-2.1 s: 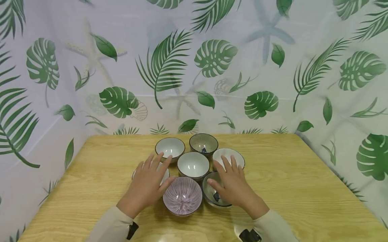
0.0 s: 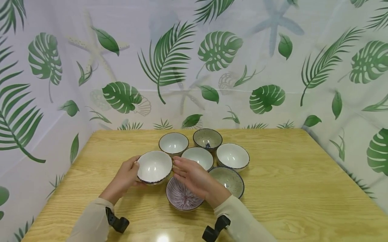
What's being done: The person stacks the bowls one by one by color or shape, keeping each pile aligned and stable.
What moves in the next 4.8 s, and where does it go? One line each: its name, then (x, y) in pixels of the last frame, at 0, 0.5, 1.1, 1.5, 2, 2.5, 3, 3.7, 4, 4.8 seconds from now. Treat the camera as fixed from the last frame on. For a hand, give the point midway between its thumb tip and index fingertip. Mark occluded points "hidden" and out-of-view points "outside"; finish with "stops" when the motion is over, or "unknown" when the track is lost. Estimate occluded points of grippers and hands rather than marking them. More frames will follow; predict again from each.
white bowl with blue patterned outside: (154, 168) (165, 162) (191, 164) (202, 176) (211, 198) (219, 217) (219, 222) (218, 224) stops
left hand: (152, 156) (163, 151) (187, 161) (194, 170) (205, 192) (211, 211) (212, 215) (211, 220) (209, 222) (209, 223)
right hand: (183, 156) (184, 158) (208, 161) (219, 172) (229, 195) (236, 209) (237, 214) (236, 217) stops

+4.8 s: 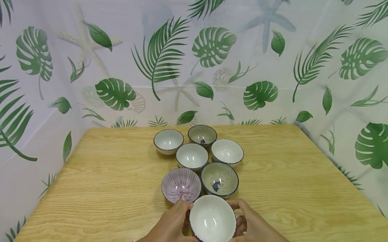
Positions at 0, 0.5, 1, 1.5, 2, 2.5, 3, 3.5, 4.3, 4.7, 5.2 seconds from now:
white bowl with blue patterned outside: (227, 153) (227, 153) (227, 153) (227, 153) (227, 153) (227, 153) (227, 153) (227, 153) (229, 151) (230, 148) (231, 146)
left hand: (204, 216) (206, 217) (196, 203) (203, 150) (208, 135) (209, 140) (212, 143) unknown
right hand: (231, 211) (237, 201) (250, 187) (251, 169) (251, 162) (253, 158) (245, 154) (243, 155) (245, 153) (246, 149) (249, 146)

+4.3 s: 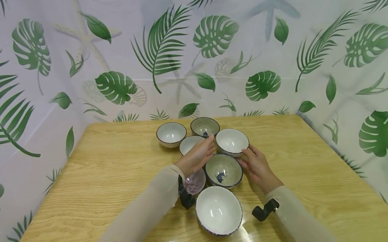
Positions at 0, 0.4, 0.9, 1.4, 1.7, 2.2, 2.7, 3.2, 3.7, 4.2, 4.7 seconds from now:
white bowl with blue patterned outside: (232, 143) (234, 140) (235, 137) (233, 139) (232, 140) (229, 141) (228, 144) (224, 149) (224, 162) (224, 176) (221, 188)
right hand: (248, 144) (249, 140) (252, 137) (250, 139) (249, 140) (243, 145) (241, 148) (239, 152) (239, 159) (239, 172) (237, 183)

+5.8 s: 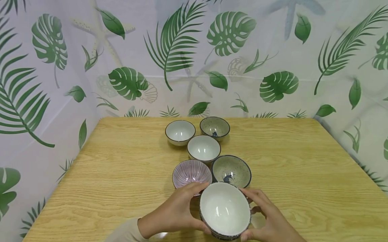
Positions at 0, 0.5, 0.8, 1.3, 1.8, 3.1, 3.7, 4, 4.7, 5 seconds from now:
left hand: (216, 200) (215, 199) (217, 200) (215, 201) (216, 201) (213, 155) (221, 151) (223, 154) unknown
right hand: (241, 203) (239, 205) (240, 205) (239, 204) (239, 204) (244, 180) (254, 164) (255, 162) (250, 169) (249, 169)

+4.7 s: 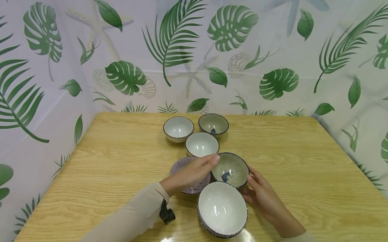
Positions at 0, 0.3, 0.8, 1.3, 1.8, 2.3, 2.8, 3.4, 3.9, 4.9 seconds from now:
gray-green bowl with blue fish design: (230, 170) (230, 170) (230, 170) (232, 168) (237, 163) (239, 159) (237, 159) (239, 159) (237, 161) (235, 171)
right hand: (249, 167) (247, 166) (247, 167) (249, 167) (255, 161) (256, 156) (255, 155) (258, 155) (256, 158) (248, 175)

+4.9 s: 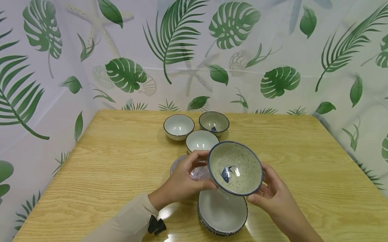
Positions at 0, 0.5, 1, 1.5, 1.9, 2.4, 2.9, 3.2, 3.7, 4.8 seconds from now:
gray-green bowl with blue fish design: (235, 169) (234, 176) (232, 185) (230, 193) (229, 197) (227, 201) (226, 203) stops
left hand: (219, 164) (221, 169) (219, 177) (219, 185) (217, 187) (217, 191) stops
right hand: (248, 173) (249, 178) (248, 183) (246, 189) (245, 192) (243, 196) (241, 198) stops

